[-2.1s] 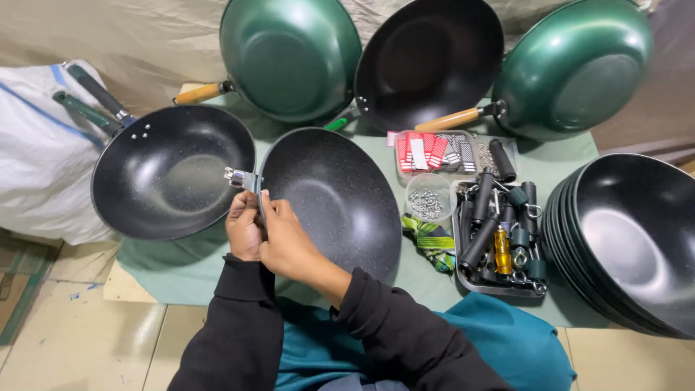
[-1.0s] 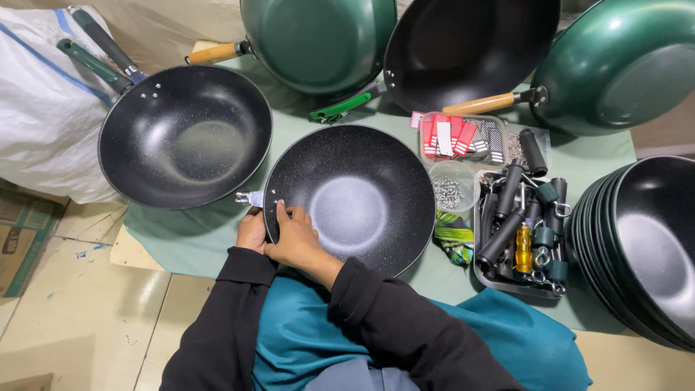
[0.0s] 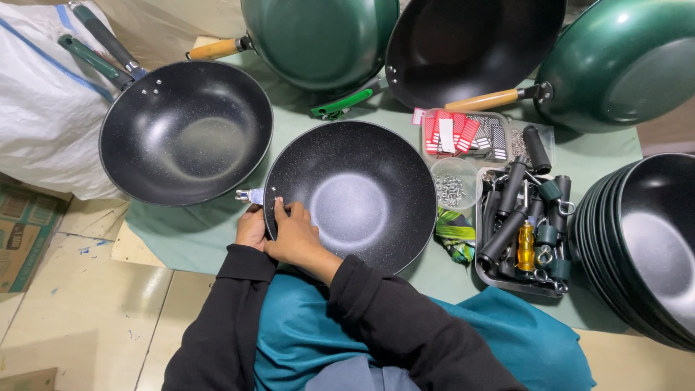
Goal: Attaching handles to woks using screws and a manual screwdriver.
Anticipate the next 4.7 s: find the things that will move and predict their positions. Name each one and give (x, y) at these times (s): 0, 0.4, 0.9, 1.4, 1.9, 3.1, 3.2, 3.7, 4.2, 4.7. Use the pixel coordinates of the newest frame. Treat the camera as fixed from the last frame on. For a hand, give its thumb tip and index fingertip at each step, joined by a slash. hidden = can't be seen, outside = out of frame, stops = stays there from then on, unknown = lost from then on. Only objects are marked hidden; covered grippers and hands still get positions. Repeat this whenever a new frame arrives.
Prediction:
speckled black wok with green exterior and bare metal bracket: (350, 200) (350, 200) (350, 199) (349, 197) (341, 202) (336, 205) (336, 206) (342, 206) (352, 202) (357, 200)
right hand: (265, 243)/(279, 202) (266, 243)/(282, 201) (267, 244)/(280, 202) (266, 242)/(281, 198) (352, 198)/(347, 189) (446, 184)/(445, 180) (448, 185)/(446, 183) (443, 183)/(445, 183) (455, 162)/(456, 162) (281, 203)/(284, 201)

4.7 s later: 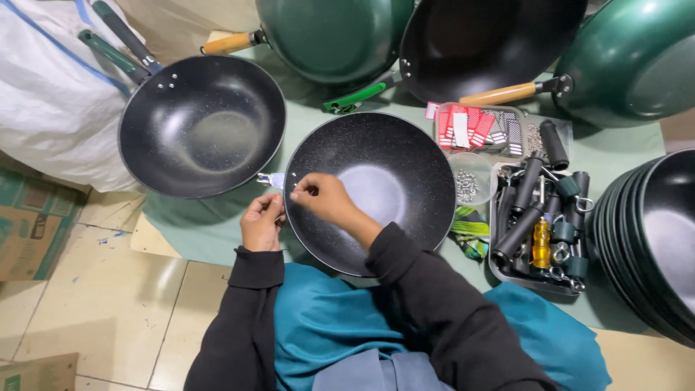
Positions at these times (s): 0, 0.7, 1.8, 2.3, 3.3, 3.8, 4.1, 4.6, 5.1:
right hand: (294, 195)/(297, 193) (295, 185)/(297, 184) (294, 192)/(293, 187) (295, 193)/(295, 190) (278, 219)/(291, 193) (287, 240)/(291, 194) stops

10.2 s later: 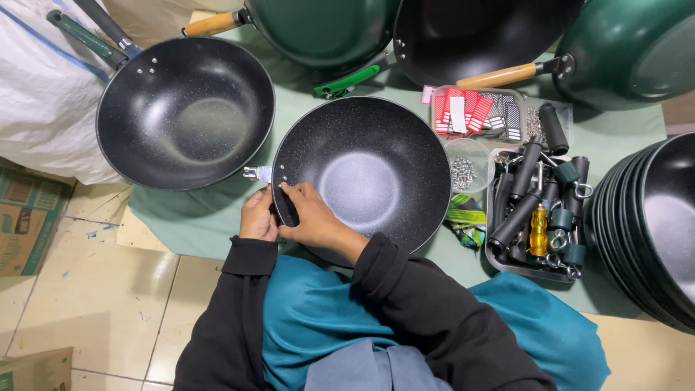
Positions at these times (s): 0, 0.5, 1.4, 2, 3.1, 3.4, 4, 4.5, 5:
speckled black wok with green exterior and bare metal bracket: (362, 179) (361, 179) (361, 179) (362, 180) (368, 157) (389, 150) (409, 155) stops
left hand: (271, 184)/(274, 191) (272, 184)/(274, 192) (274, 184)/(271, 188) (275, 183)/(274, 189) (389, 123)/(390, 117) (438, 116)/(442, 113) (461, 121)/(464, 119) stops
right hand: (280, 230)/(284, 185) (281, 230)/(284, 184) (279, 228)/(284, 184) (284, 232)/(284, 186) (385, 189)/(388, 137) (434, 175)/(437, 130) (471, 138)/(473, 124) (475, 139)/(478, 124) (473, 142)/(473, 128)

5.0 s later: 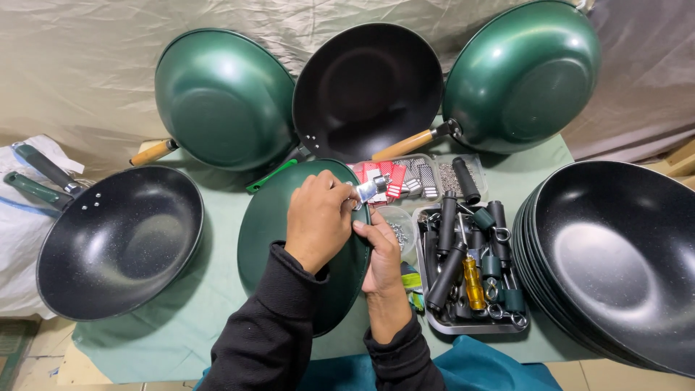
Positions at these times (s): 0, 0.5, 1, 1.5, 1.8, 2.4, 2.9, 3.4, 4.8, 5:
speckled black wok with green exterior and bare metal bracket: (305, 247) (306, 249) (308, 250) (309, 248) (309, 248) (309, 249) (308, 249) (281, 246) (286, 278) (285, 276)
left hand: (352, 203)/(350, 204) (360, 209)/(354, 205) (358, 207)/(358, 207) (361, 208)/(359, 207) (363, 207)/(359, 207) (361, 207)/(358, 206) (361, 208)/(358, 207) (315, 198)/(316, 196) (207, 293)/(209, 290) (203, 298)/(198, 291)
right hand: (355, 223)/(354, 210) (359, 225)/(358, 209) (363, 227)/(361, 211) (364, 227)/(362, 211) (364, 227)/(363, 214) (364, 228)/(362, 213) (364, 229)/(361, 212) (311, 265)/(315, 219) (202, 354)/(206, 311) (208, 352)/(209, 317)

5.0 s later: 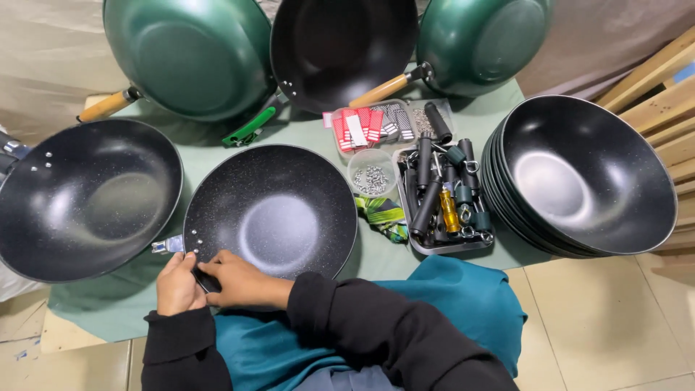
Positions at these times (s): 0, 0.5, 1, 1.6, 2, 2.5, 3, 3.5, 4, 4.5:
yellow-handled screwdriver: (447, 202) (447, 202) (447, 202) (447, 202) (450, 216) (446, 196) (440, 169) (329, 182) (285, 217) (312, 204)
black cylindrical wok handle: (427, 207) (427, 207) (425, 204) (422, 200) (413, 195) stops
left hand: (187, 255)/(179, 250) (306, 197)/(303, 181) (446, 183)/(441, 177) (436, 198)/(430, 191) (432, 201)/(427, 190) (441, 202)/(438, 188) (430, 178)/(427, 154) (334, 192)/(328, 166) (295, 233)/(285, 213) (332, 243)/(322, 229)
right hand: (206, 298)/(200, 268) (317, 203)/(309, 189) (439, 174)/(436, 174) (441, 187)/(441, 187) (438, 183)/(442, 185) (439, 180)/(449, 178) (438, 154)/(440, 157) (332, 166)/(335, 163) (286, 217)/(284, 201) (316, 206)/(317, 191)

